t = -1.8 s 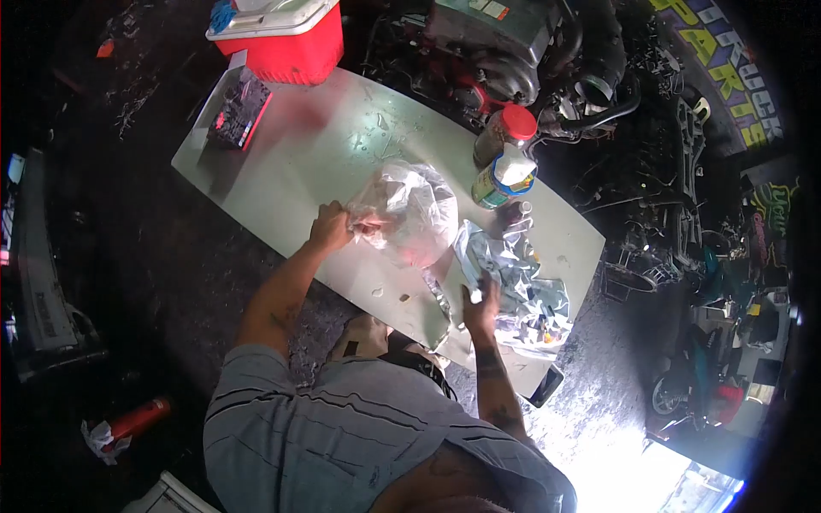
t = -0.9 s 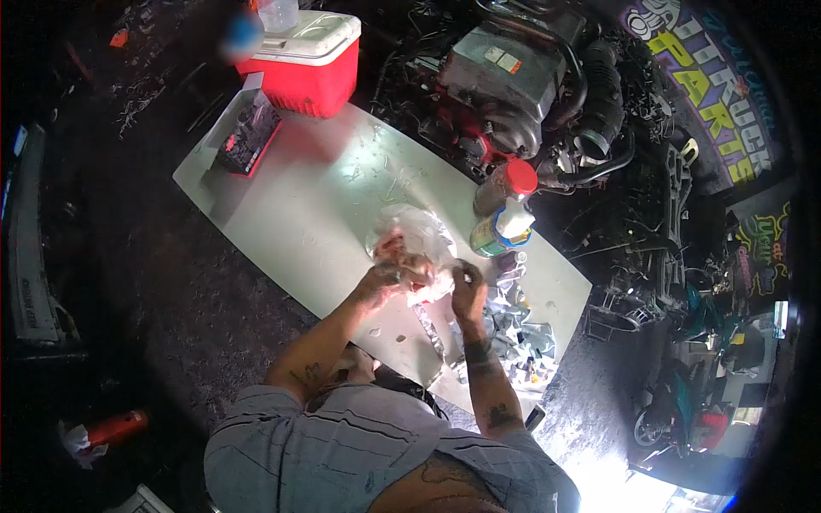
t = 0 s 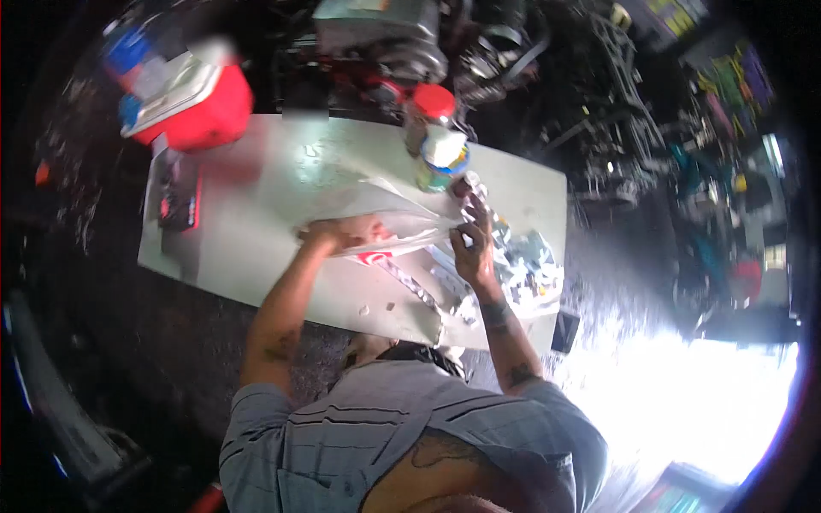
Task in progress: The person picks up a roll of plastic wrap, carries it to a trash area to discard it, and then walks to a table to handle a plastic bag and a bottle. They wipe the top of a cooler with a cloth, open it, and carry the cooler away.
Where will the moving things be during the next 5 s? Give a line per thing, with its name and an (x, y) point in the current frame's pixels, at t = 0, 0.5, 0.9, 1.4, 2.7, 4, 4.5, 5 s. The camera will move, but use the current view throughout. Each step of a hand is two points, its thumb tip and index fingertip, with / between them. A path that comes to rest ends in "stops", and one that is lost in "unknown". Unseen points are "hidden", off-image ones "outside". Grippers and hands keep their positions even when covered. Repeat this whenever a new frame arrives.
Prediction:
white plastic bag: (385, 218) (367, 231) stops
crumpled silver-grey wrapping: (516, 263) (494, 260) (497, 261) (532, 275) (496, 269) (479, 293) (460, 281) (460, 281)
left hand: (379, 240)/(370, 221) (369, 260)/(363, 249) (452, 306)/(455, 275) (533, 270)/(537, 256) (489, 256)/(455, 226) (160, 181)/(139, 164) (114, 47)/(86, 53) (130, 47)/(108, 45)
right hand: (453, 232)/(456, 230) (522, 287)/(542, 279) (522, 290)/(534, 281) (484, 299)/(491, 287) (522, 272)/(541, 269) (478, 268)/(488, 263) (363, 254)/(371, 247) (325, 231)/(343, 223)

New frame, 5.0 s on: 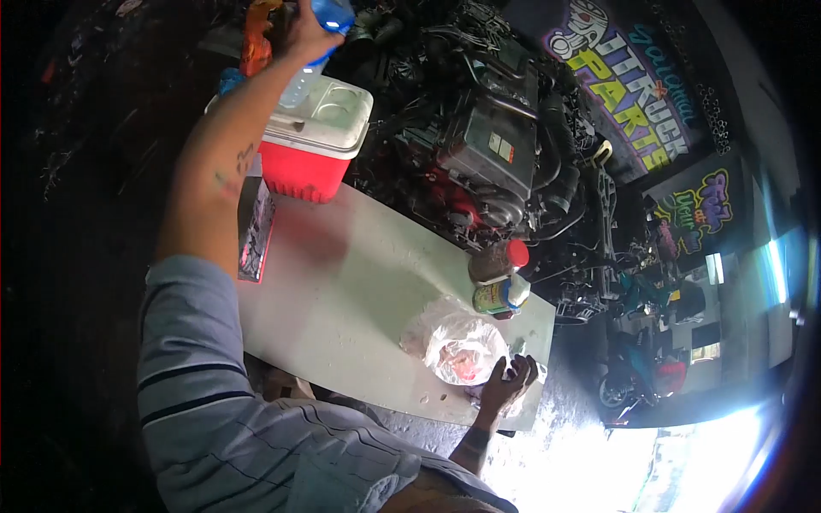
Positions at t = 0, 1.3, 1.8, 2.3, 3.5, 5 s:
water bottle with blue label: (316, 45) (374, 382) stops
orange bottle: (257, 38) (259, 34) (265, 42) (335, 322) (334, 356) (334, 356)
blue cloth: (230, 82) (230, 82) (230, 82) (230, 82) (281, 221) (304, 276)
left hand: (341, 36)/outside (272, 16)/outside (281, 27)/(277, 4) (325, 326)/(346, 306) (262, 210)/(267, 187) (276, 114)/(293, 97)
right hand: (505, 357)/(519, 354) (453, 374)/(463, 373) (423, 347)/(430, 344) (385, 309)/(396, 302) (301, 180)/(306, 165) (298, 160)/(294, 134)

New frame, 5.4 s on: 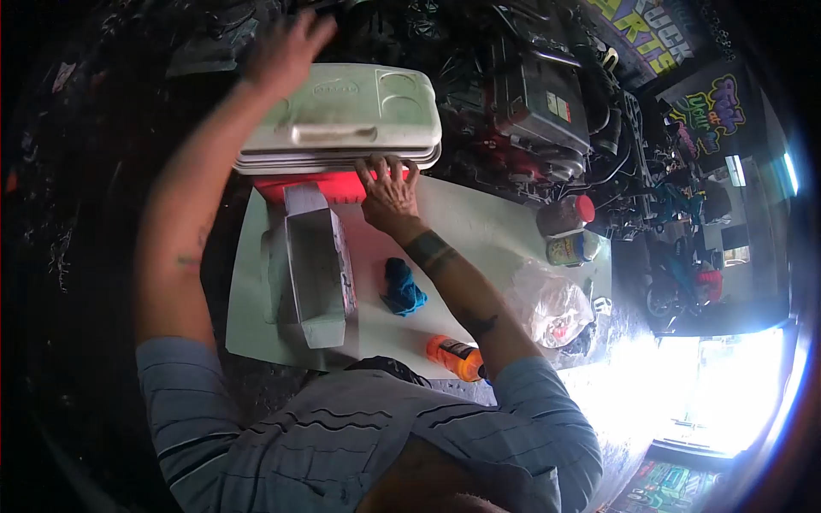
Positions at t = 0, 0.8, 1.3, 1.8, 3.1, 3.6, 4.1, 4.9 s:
red cooler with white lid: (339, 131) (336, 128) (335, 118) (335, 148) hidden (298, 450) outside (147, 506)
left hand: (315, 59)/(333, 32) (318, 142)/(361, 113) (319, 17)/outside (288, 38)/(300, 2) unknown
right hand: (373, 190)/(361, 158) (375, 188)/(364, 154) (358, 174)/(362, 138) (366, 201)/(363, 193) unknown

